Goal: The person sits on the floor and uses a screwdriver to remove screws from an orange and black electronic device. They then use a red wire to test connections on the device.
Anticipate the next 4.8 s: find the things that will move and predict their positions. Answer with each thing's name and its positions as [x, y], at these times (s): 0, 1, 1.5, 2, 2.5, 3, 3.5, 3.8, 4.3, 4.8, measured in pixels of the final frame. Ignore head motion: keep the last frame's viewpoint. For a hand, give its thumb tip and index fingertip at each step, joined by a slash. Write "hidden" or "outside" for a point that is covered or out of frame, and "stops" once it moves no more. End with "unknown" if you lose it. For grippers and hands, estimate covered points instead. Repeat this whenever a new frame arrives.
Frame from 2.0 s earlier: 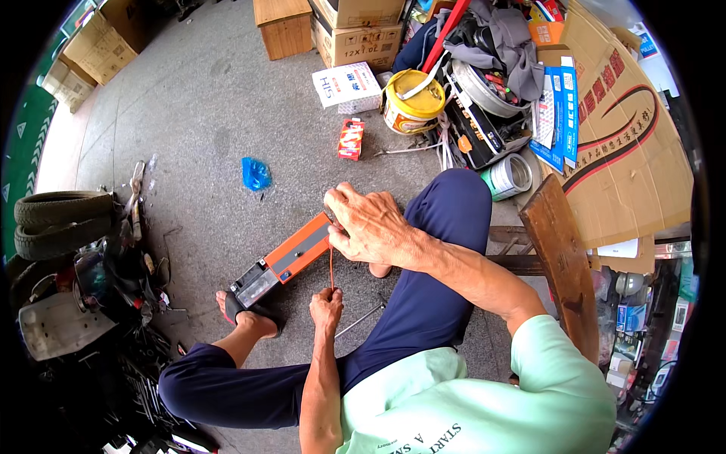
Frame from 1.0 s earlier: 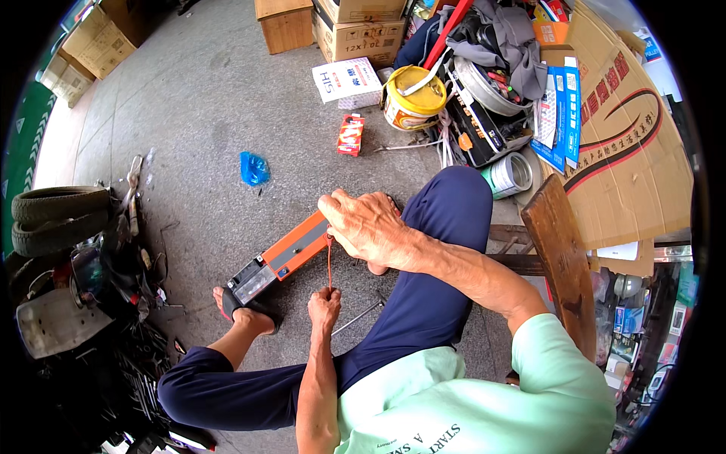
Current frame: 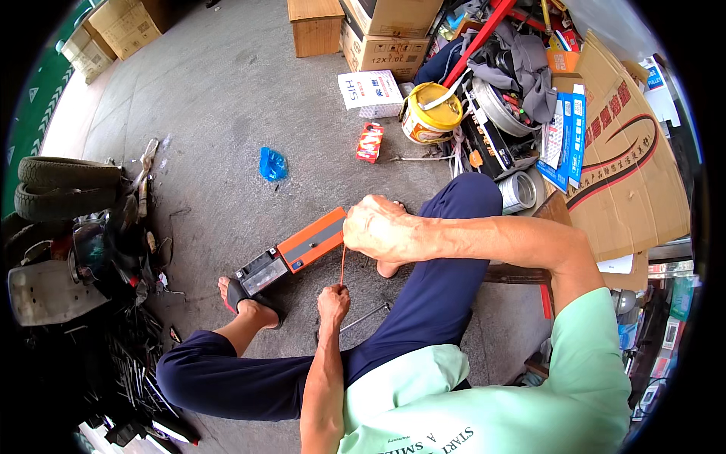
red wire with connector: [343, 266] [341, 265] [321, 263] [333, 273] [327, 274] [317, 257] [307, 264] [306, 276] [308, 276] [315, 285]
red-handled screwdriver: hidden [358, 253] [363, 229] [362, 224] [361, 227] [365, 224] hidden hidden hidden hidden
left hand: [343, 289]/[344, 290] [331, 292]/[328, 298] [288, 289]/[280, 290] [299, 290]/[272, 286] [275, 283]/[262, 282] [273, 283]/[275, 285] [243, 277]/[259, 272] [247, 298]/[256, 286] [250, 295]/[255, 287] [256, 285]/[260, 285]
right hand: [381, 249]/[375, 238] [371, 251]/[364, 226] [362, 226]/[369, 212] [359, 225]/[367, 212] [357, 231]/[364, 215] [364, 223]/[369, 211] [359, 223]/[368, 210] [358, 221]/[365, 209] [355, 228]/[358, 212] [352, 233]/[362, 216]

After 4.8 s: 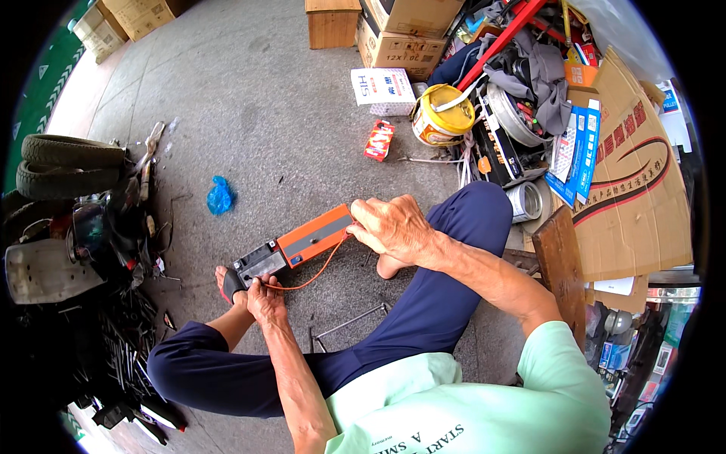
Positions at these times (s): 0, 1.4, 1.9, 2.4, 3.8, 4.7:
red wire with connector: [312, 280] [350, 279] [348, 250] [360, 257] [349, 234] [350, 232]
left hand: [253, 277]/[257, 277] [331, 275]/[331, 276] [351, 269]/[344, 251] [364, 266]/[352, 245] [375, 262]/[350, 239] [374, 264]/[350, 238]
right hand: [354, 232]/[365, 216] [358, 229]/[360, 215] [365, 228]/[353, 207] [359, 230]/[362, 216] stops

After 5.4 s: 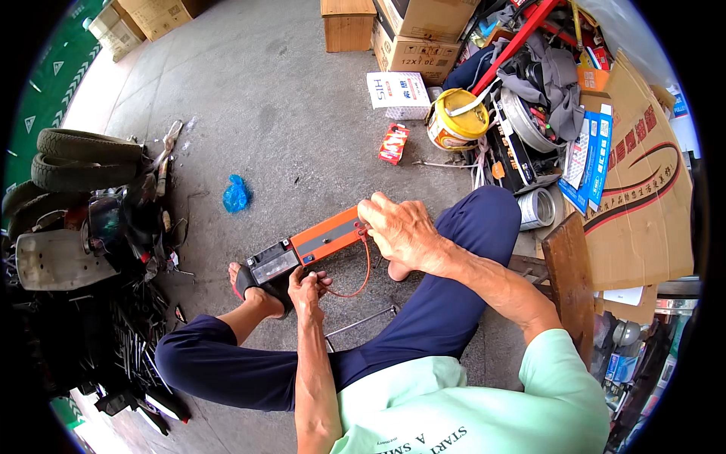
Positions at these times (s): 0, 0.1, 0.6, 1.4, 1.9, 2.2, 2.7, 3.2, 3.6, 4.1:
left hand: [314, 275]/[305, 267] [314, 274]/[302, 265] [321, 275]/[311, 268] [304, 292]/[306, 290] [312, 275]/[307, 266] [313, 275]/[305, 268] [315, 277]/[315, 275] [317, 280]/[319, 279] [314, 279]/[318, 279] [309, 272]/[313, 273]

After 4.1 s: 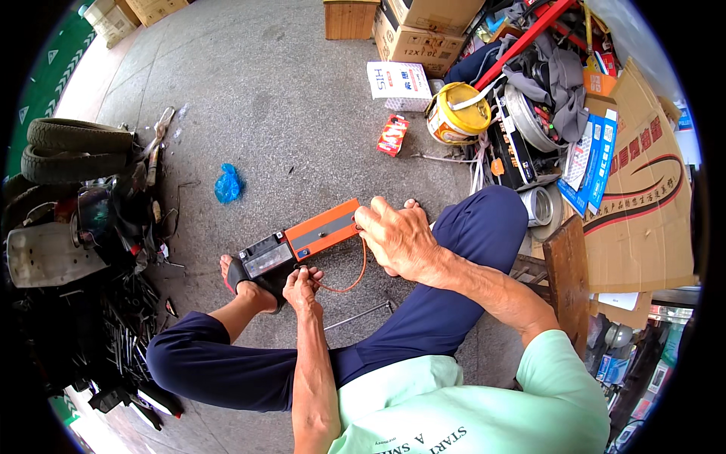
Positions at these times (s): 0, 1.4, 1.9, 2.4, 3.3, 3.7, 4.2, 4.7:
red wire with connector: [361, 276] [362, 277] [362, 277] [362, 278] [362, 278] [362, 281] [380, 291] [372, 288]
left hand: [302, 267]/[306, 267] [304, 268]/[307, 268] [304, 269]/[307, 270] [304, 271]/[307, 270] [307, 275]/[312, 274] [310, 278]/[314, 276] [342, 284]/[345, 287] [328, 282]/[332, 285]

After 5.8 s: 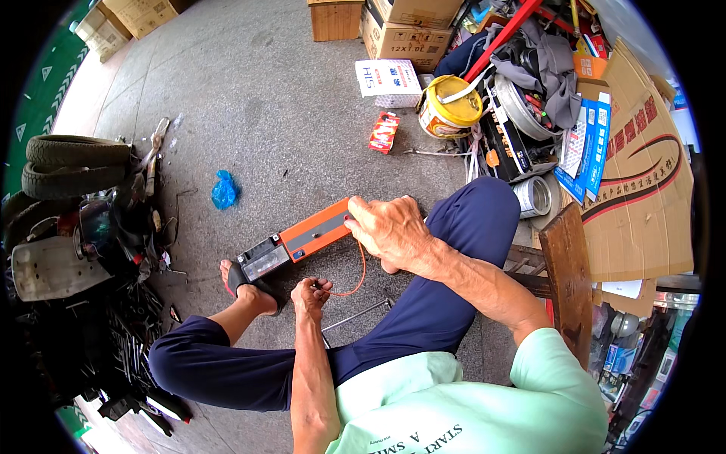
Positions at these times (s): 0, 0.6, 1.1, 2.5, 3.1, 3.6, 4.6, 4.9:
right hand: [349, 226]/[361, 212] [357, 226]/[352, 199] [356, 232]/[356, 220] [354, 218]/[373, 211] [355, 224]/[370, 215] stops

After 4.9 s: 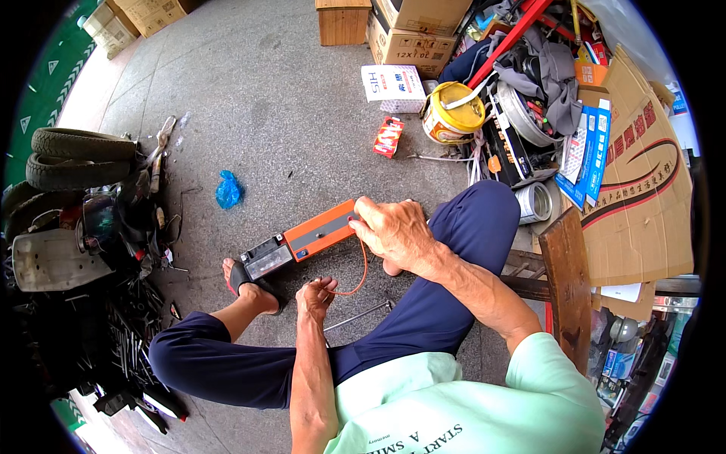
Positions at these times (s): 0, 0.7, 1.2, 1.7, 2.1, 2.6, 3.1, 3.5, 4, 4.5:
red-handled screwdriver: hidden hidden hidden hidden [371, 216] [367, 210] [363, 205] [355, 200] hidden hidden
left hand: [318, 281]/[320, 277] [317, 280]/[318, 281] [317, 286]/[317, 283] [318, 291]/[320, 282] [317, 287]/[318, 278] [320, 285]/[321, 277] [320, 285]/[321, 276] [319, 287]/[321, 279] [318, 282]/[320, 281] [332, 275]/[334, 268]
right hand: [356, 225]/[369, 216] [354, 226]/[367, 217] [359, 221]/[369, 214] [354, 220]/[373, 212] [357, 214]/[373, 210] [340, 193]/[357, 221] [345, 206]/[374, 199] [356, 205]/[362, 195] stops

